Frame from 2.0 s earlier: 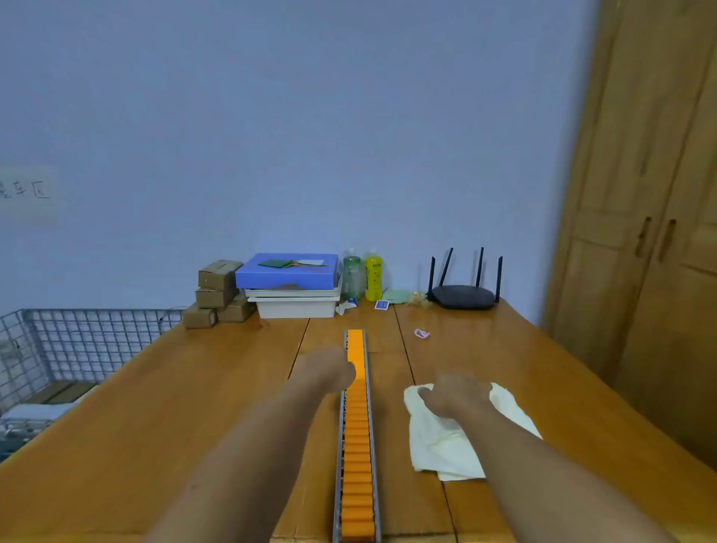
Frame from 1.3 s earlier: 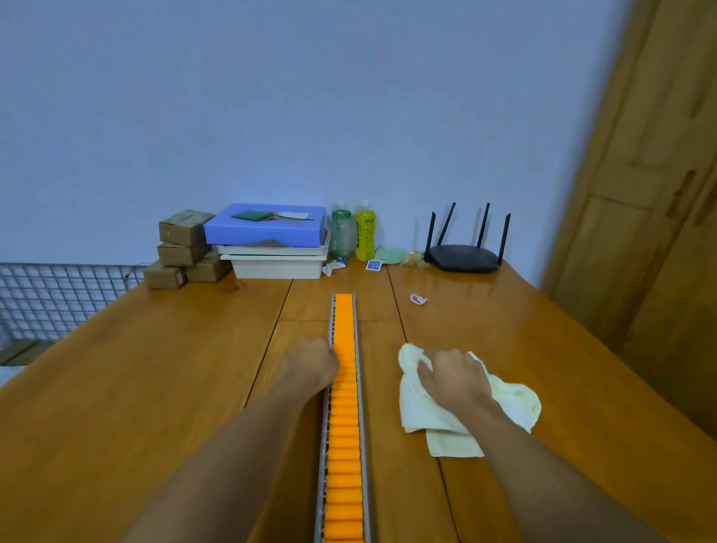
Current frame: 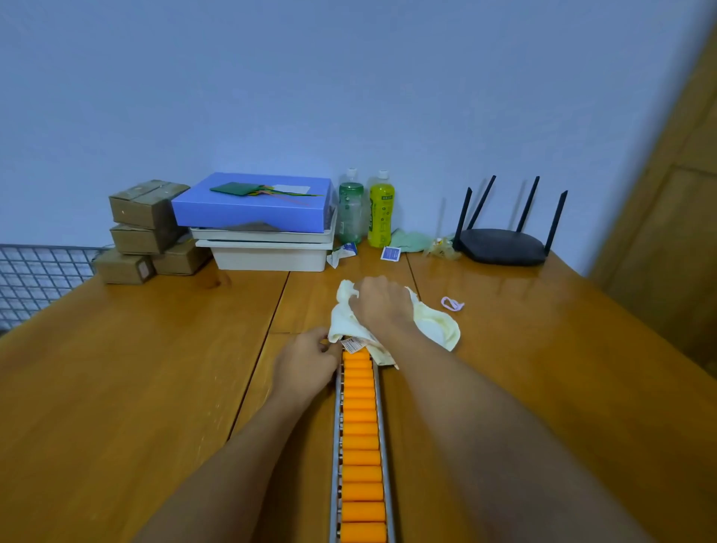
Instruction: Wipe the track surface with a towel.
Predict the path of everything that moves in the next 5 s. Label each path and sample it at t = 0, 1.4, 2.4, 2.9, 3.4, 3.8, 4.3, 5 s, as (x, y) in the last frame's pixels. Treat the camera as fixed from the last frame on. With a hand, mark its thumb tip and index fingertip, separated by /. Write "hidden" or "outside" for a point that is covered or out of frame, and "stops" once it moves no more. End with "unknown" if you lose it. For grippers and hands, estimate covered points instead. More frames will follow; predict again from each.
white towel: (390, 324) (407, 348) (403, 394) (454, 410) (409, 452) (475, 468) (423, 527) outside
left hand: (339, 337)/(344, 338) (341, 344)/(346, 334) (337, 385)/(342, 374) (338, 399)/(337, 386) (327, 446)/(338, 449) (336, 445)/(339, 435) (321, 488)/(327, 509) (335, 524)/(334, 504)
right hand: (360, 293)/(361, 290) (373, 321)/(371, 321) (364, 352)/(365, 349) (413, 353)/(413, 354) (357, 399)/(360, 390) (422, 418)/(420, 414) (363, 426)/(362, 412) (430, 506)/(428, 500)

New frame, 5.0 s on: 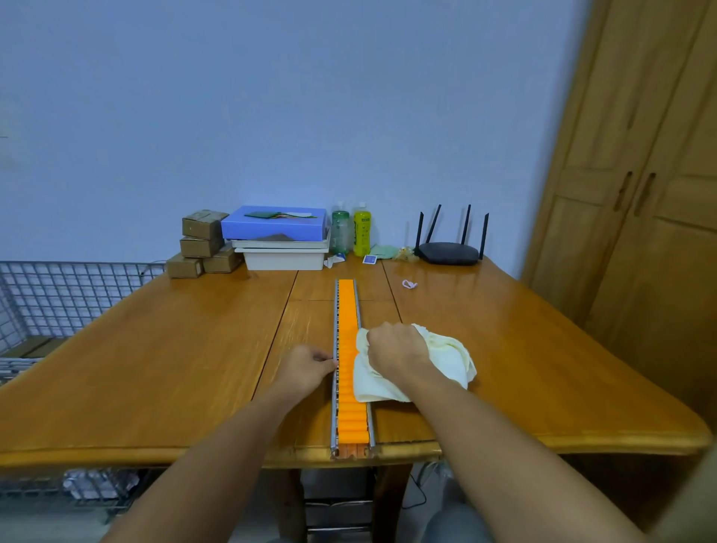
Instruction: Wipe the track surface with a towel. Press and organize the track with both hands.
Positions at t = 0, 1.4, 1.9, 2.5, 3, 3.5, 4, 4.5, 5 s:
white towel: (411, 363) (434, 404) (398, 457) (434, 460) (460, 430) (446, 370) stops
left hand: (335, 359)/(335, 358) (333, 392)/(333, 389) (330, 411)/(333, 414) (333, 410)/(332, 407) (334, 412)/(334, 412) (326, 377)/(329, 391) (329, 339)/(335, 346) (335, 308)/(336, 302) (337, 293)/(338, 288)
right hand: (380, 344)/(380, 346) (399, 364)/(404, 370) (349, 405)/(356, 402) (381, 409)/(388, 411) (415, 379)/(412, 367) (418, 339)/(425, 320) (402, 310)/(409, 319) (357, 289)/(362, 285) (342, 281)/(348, 275)

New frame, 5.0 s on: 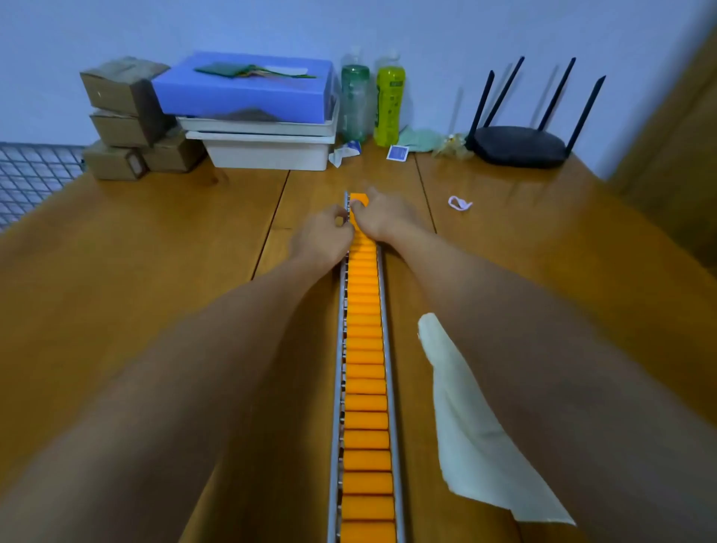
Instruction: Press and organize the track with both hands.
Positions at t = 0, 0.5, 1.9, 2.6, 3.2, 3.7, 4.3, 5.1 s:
left hand: (346, 223)/(347, 211) (346, 225)/(345, 210) (335, 302)/(336, 285) (334, 355)/(334, 336) (334, 428)/(331, 399) (327, 525)/(330, 487) outside outside
right hand: (354, 199)/(365, 186) (355, 197)/(362, 196) (368, 280)/(373, 271) (374, 335)/(386, 337) (380, 415)/(389, 392) (391, 528)/(401, 486) outside outside

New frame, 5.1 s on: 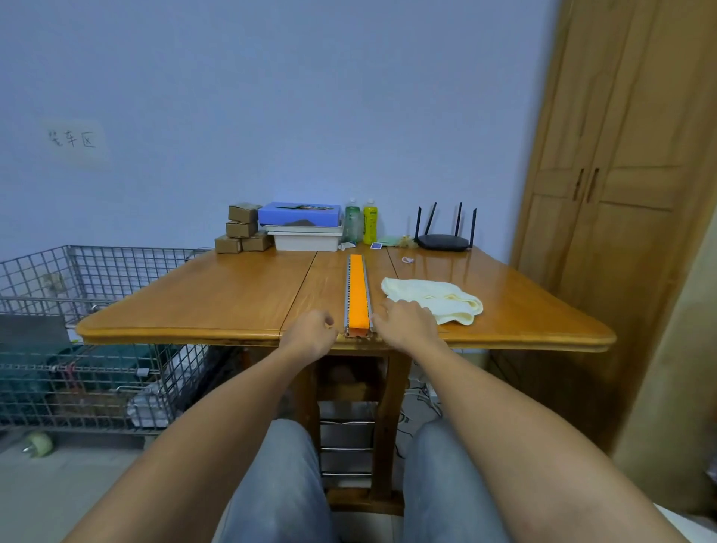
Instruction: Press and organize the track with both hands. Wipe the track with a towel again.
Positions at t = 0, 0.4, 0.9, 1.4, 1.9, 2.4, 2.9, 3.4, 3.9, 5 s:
white towel: (431, 300) (431, 300) (431, 300) (428, 301) (407, 267) (373, 254) (371, 264) (390, 269) (373, 273) (375, 281)
left hand: (333, 326)/(331, 318) (332, 307)/(333, 307) (342, 296)/(344, 298) (343, 281)/(343, 283) (346, 267)/(346, 268) (349, 263)/(350, 263) (348, 266)/(352, 264) (349, 265)/(351, 263) (349, 267)/(350, 264) (344, 273)/(346, 273)
right hand: (375, 312)/(385, 307) (400, 296)/(411, 293) (398, 283)/(412, 282) (398, 287)/(406, 284) (388, 247)/(391, 241) (356, 239)/(356, 237) (354, 252)/(356, 252) (374, 254)/(376, 257) (353, 257)/(356, 258) (354, 263)/(358, 265)

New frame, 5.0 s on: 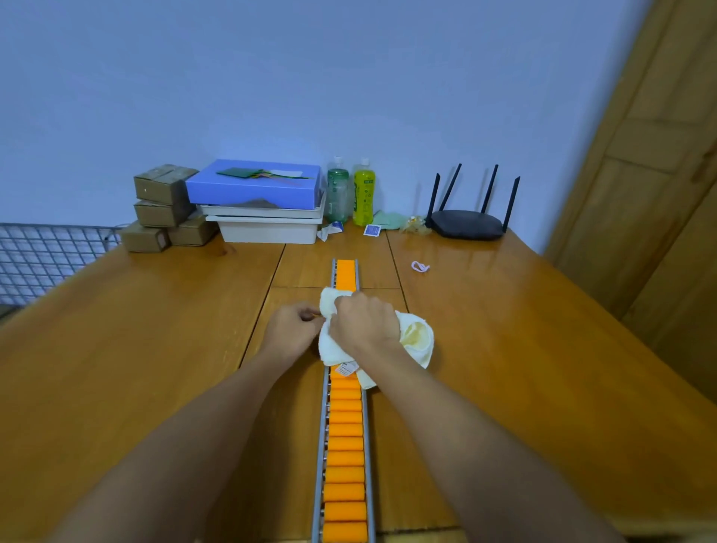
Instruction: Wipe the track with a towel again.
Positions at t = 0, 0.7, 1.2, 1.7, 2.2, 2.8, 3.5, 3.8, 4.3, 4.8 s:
white towel: (374, 336) (405, 346) (398, 389) (419, 404) (408, 461) (416, 499) outside (478, 525) (486, 448) (478, 379)
left hand: (322, 317)/(325, 314) (327, 353)/(328, 343) (327, 379)/(331, 369) (320, 403)/(322, 390) (316, 446)/(315, 469) (298, 499)/outside (313, 514)/(316, 541) (324, 518)/outside (324, 444)/(324, 472) (330, 392)/(330, 413)
right hand: (338, 308)/(345, 306) (363, 309)/(370, 304) (356, 355)/(360, 354) (372, 364)/(378, 359) (362, 423)/(367, 417) (356, 455)/(367, 439) (388, 512)/(395, 468) (406, 480)/(408, 432) (424, 400)/(429, 374) (427, 338)/(432, 317)

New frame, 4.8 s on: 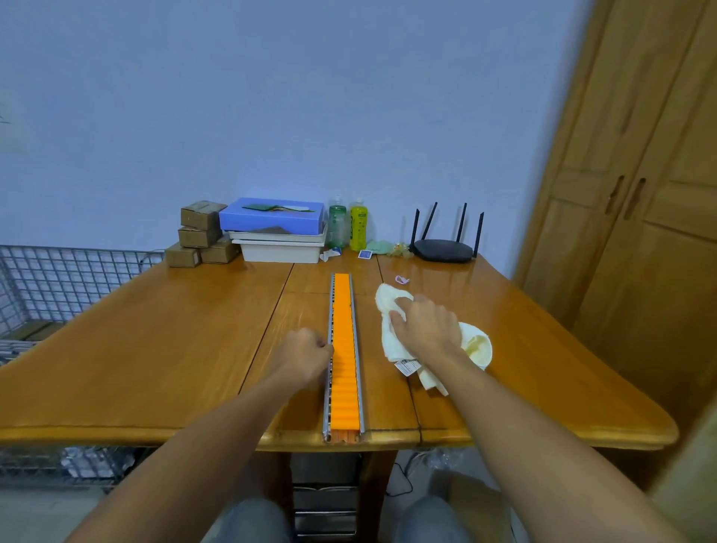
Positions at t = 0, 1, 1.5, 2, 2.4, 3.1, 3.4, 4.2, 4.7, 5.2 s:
white towel: (429, 337) (405, 299) (386, 286) (373, 292) (373, 293) (376, 298) (376, 302) (382, 321) (388, 340) (394, 365)
left hand: (328, 346)/(328, 360) (329, 299)/(329, 293) (332, 294)/(333, 290) (332, 295)/(332, 290) (332, 295)/(331, 289) (328, 297)/(331, 290) (329, 297)/(331, 291) (329, 310)/(331, 305) (327, 329)/(329, 324) (325, 352)/(327, 347)
right hand: (394, 308)/(399, 298) (379, 277)/(383, 272) (361, 266)/(366, 264) (350, 275)/(352, 269) (352, 276)/(354, 270) (352, 282)/(353, 276) (352, 285)/(353, 279) (355, 303)/(357, 301) (358, 322)/(360, 317) (359, 343)/(363, 334)

